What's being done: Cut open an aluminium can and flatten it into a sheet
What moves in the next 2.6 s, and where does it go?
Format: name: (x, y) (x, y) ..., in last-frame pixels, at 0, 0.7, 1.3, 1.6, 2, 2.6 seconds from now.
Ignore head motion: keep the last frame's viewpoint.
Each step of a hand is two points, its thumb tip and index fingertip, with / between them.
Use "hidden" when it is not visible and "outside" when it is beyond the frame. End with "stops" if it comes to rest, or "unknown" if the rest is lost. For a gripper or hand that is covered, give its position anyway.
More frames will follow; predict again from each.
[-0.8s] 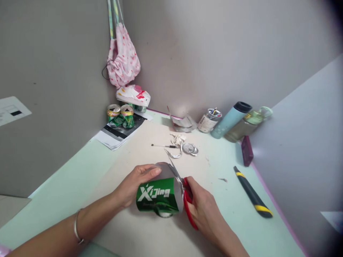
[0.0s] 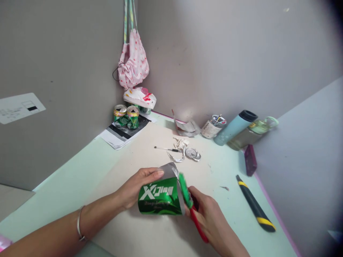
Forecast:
green aluminium can sheet: (160, 193) (160, 196) (164, 189) (165, 192) (157, 185) (144, 218)
red-handled scissors: (193, 210) (187, 200) (195, 189) (186, 188) (184, 189) (187, 183)
thin green can strip: (184, 188) (186, 175) (218, 170) stops
left hand: (166, 173)/(167, 181) (166, 174)/(165, 185) (164, 172)/(168, 175) (165, 180)/(170, 169) (161, 166)/(166, 165) (140, 202)/(144, 188)
right hand: (183, 204)/(191, 208) (183, 199)/(189, 207) (190, 183)/(186, 193) (176, 197)/(178, 193) (180, 196)/(180, 196) (203, 183)/(202, 179)

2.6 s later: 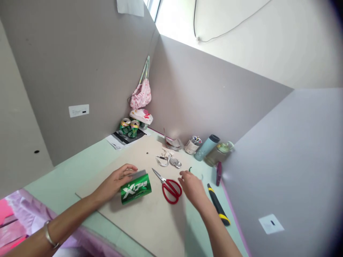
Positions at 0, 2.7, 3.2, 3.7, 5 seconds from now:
green aluminium can sheet: (136, 188) hidden hidden (85, 201) (155, 179)

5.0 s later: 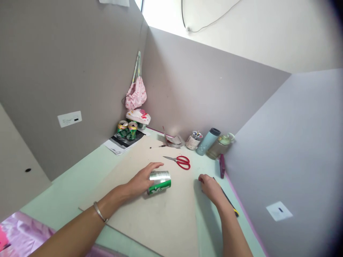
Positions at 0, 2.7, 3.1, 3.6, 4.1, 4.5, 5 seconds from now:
green aluminium can sheet: (160, 182) (210, 170) (205, 172) (169, 182) (161, 178) (160, 181) (171, 175)
right hand: (197, 183)/(198, 178) (211, 174)/(212, 163) (213, 175)/(208, 169) (172, 182)/(168, 182) (170, 183)/(168, 171) (174, 187)/(164, 178) (177, 178)/(174, 172)

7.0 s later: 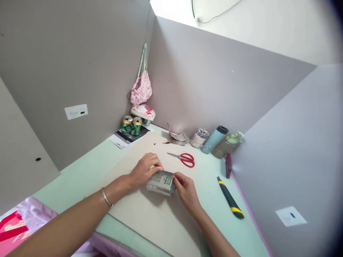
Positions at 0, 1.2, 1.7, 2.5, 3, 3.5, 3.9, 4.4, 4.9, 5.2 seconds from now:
green aluminium can sheet: (161, 183) (175, 180) (177, 175) (175, 173) (171, 183) (149, 181) (149, 183) (158, 175) (167, 173) (167, 178)
left hand: (164, 167)/(161, 171) (167, 184)/(167, 186) (167, 181)/(172, 186) (163, 190)/(168, 158) (160, 164)/(161, 159) (154, 155)/(154, 151) (156, 157)/(157, 154) (157, 162)/(159, 160) (161, 165)/(164, 167) (164, 169)/(169, 169)
right hand: (171, 176)/(174, 186) (187, 167)/(188, 173) (189, 166)/(191, 173) (197, 165)/(195, 168) (184, 189)/(177, 181) (157, 203)/(150, 198) (157, 198)/(152, 197) (167, 185)/(170, 171) (176, 172)/(162, 172) (175, 171)/(164, 172)

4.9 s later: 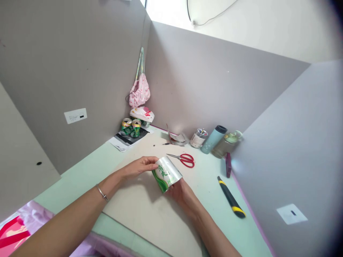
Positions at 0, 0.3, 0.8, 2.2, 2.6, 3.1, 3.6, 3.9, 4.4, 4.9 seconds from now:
green aluminium can sheet: (167, 174) (166, 179) (164, 182) (164, 186) (160, 192) (164, 179) (164, 171) (164, 171) (164, 172) (166, 173)
left hand: (160, 166)/(163, 168) (163, 170)/(168, 170) (163, 173)/(166, 174) (166, 192)/(173, 182) (166, 198)/(172, 181) (160, 181)/(168, 174) (162, 176)/(164, 173) (159, 184)/(159, 180) (158, 189)/(159, 185) (162, 180)/(163, 183)
right hand: (175, 173)/(161, 173) (174, 172)/(163, 173) (191, 165)/(178, 170) (178, 176)/(173, 172) (172, 178)/(168, 169) (158, 199)/(152, 198) (169, 185)/(162, 183) (173, 181)/(169, 183) (163, 189)/(162, 191) (170, 182)/(166, 179)

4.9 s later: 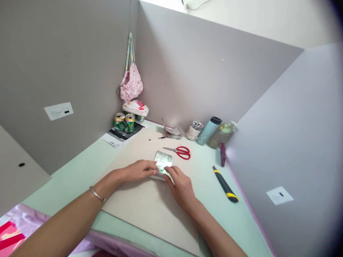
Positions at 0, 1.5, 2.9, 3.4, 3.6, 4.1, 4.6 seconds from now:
green aluminium can sheet: (162, 166) (162, 165) (156, 173) (156, 174) (157, 174) (156, 174) (159, 163)
right hand: (166, 174)/(162, 172) (164, 175)/(162, 179) (163, 188)/(156, 182) (161, 194)/(160, 188) (164, 193)/(161, 191) (166, 188)/(161, 181) (165, 177)/(163, 168)

